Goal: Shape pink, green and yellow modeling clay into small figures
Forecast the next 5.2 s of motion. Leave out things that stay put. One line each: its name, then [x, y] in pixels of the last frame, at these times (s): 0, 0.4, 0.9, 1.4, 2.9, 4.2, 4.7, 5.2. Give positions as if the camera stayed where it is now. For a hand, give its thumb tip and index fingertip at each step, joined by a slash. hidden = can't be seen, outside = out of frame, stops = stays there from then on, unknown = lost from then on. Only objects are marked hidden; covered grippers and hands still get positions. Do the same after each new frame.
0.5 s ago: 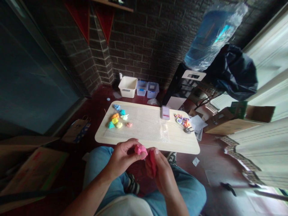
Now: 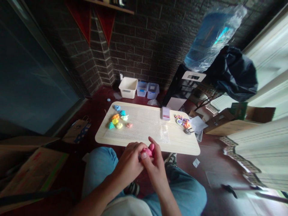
pink modeling clay lump: [148, 151] [153, 156] [165, 143] [168, 144] [128, 144] [150, 151] [145, 149] [144, 146]
left hand: [148, 156]/[149, 154] [148, 158]/[151, 151] [143, 149]/[145, 144] [142, 149]/[144, 147] [133, 129]/[128, 141] [145, 141]/[156, 141] [139, 134]/[150, 136] [147, 150]/[148, 138]
right hand: [141, 154]/[148, 139] [150, 147]/[147, 140] [165, 137]/[164, 132] [169, 127]/[171, 143] [155, 144]/[147, 145] [164, 135]/[150, 149] [158, 134]/[146, 142] [160, 136]/[154, 133]

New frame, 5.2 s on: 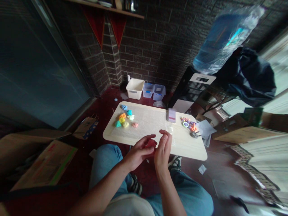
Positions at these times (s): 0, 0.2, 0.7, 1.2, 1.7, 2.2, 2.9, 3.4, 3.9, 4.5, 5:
pink modeling clay lump: [151, 145] [140, 144] [136, 146] [146, 147] [149, 147] [149, 147] [148, 146] [152, 148] [153, 149] [154, 150] [156, 144]
left hand: [153, 148]/[154, 137] [143, 134]/[143, 138] [142, 128]/[136, 142] [144, 134]/[154, 135] [144, 140]/[154, 131] [142, 134]/[154, 131] [148, 145]/[154, 139] [158, 148]/[164, 144] [153, 148]/[158, 141] [156, 146]/[156, 148] [155, 139]/[155, 139]
right hand: [167, 136]/[160, 133] [165, 138]/[157, 137] [160, 140]/[151, 145] [149, 142]/[140, 154] [147, 147]/[143, 150] [146, 146]/[146, 156] [154, 149]/[146, 155] [153, 150]/[148, 147] [156, 151]/[152, 154] [157, 153]/[155, 158] [154, 147]/[153, 141]

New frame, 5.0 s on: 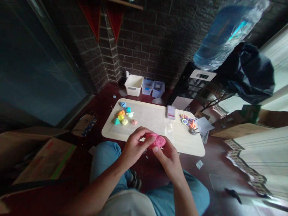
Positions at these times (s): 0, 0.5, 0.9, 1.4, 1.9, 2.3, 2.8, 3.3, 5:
pink modeling clay lump: [156, 142] [155, 143] [152, 141] [150, 145] [149, 148] [148, 146] [151, 143] [150, 145] [145, 148]
left hand: [155, 137]/[155, 137] [153, 139]/[152, 140] [148, 135]/[149, 134] [153, 143]/[153, 142] [152, 141]/[152, 142] [152, 140]/[153, 141] [151, 144]/[153, 141] [151, 143]/[149, 146] [146, 128]/[158, 126]
right hand: [154, 145]/[153, 139] [153, 141]/[155, 151] [150, 144]/[147, 139] [150, 146]/[150, 153] [153, 144]/[153, 152] [153, 144]/[152, 149] [157, 141]/[155, 146] [154, 144]/[155, 152] [148, 134]/[144, 119]

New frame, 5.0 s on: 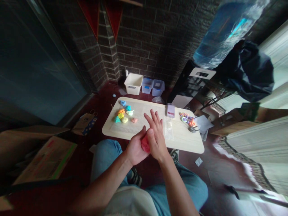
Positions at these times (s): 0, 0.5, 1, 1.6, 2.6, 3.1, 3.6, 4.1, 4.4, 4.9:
pink modeling clay lump: [145, 144] [149, 141] [153, 138] [151, 135] [155, 148] [151, 141] [148, 135] [147, 138] [153, 139] [150, 143]
left hand: [147, 125]/[158, 123] [143, 123]/[152, 115] [150, 119]/[157, 111] [148, 123]/[152, 113] [154, 132]/[163, 123] [146, 124]/[154, 114] [152, 123]/[156, 112] [146, 118]/[154, 114] [141, 120]/[154, 115] [146, 123]/[161, 118]

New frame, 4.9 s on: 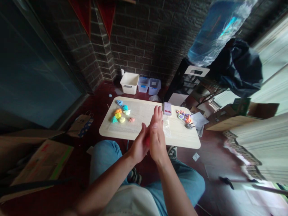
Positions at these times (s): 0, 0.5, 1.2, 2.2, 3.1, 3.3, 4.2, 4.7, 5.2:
pink modeling clay lump: [148, 141] [147, 138] [146, 136] [139, 140] hidden hidden hidden [139, 141] hidden
right hand: [153, 124]/[157, 108] [151, 125]/[159, 109] [155, 123]/[152, 114] [136, 126]/[138, 111] [122, 130]/[125, 110] [128, 127]/[128, 110] [127, 131]/[128, 113] [133, 130]/[132, 112] [126, 136]/[124, 117]

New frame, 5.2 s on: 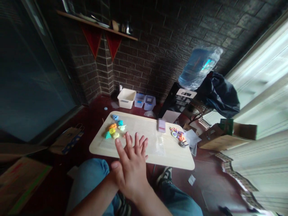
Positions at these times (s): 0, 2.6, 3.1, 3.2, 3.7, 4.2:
left hand: [124, 139]/[132, 129] [131, 134]/[144, 130] [138, 139]/[148, 136] unknown
right hand: [120, 155]/[120, 135] [133, 152]/[137, 133] [139, 144]/[143, 129] [128, 153]/[129, 135] [152, 144]/[148, 131] [140, 163]/[142, 150]

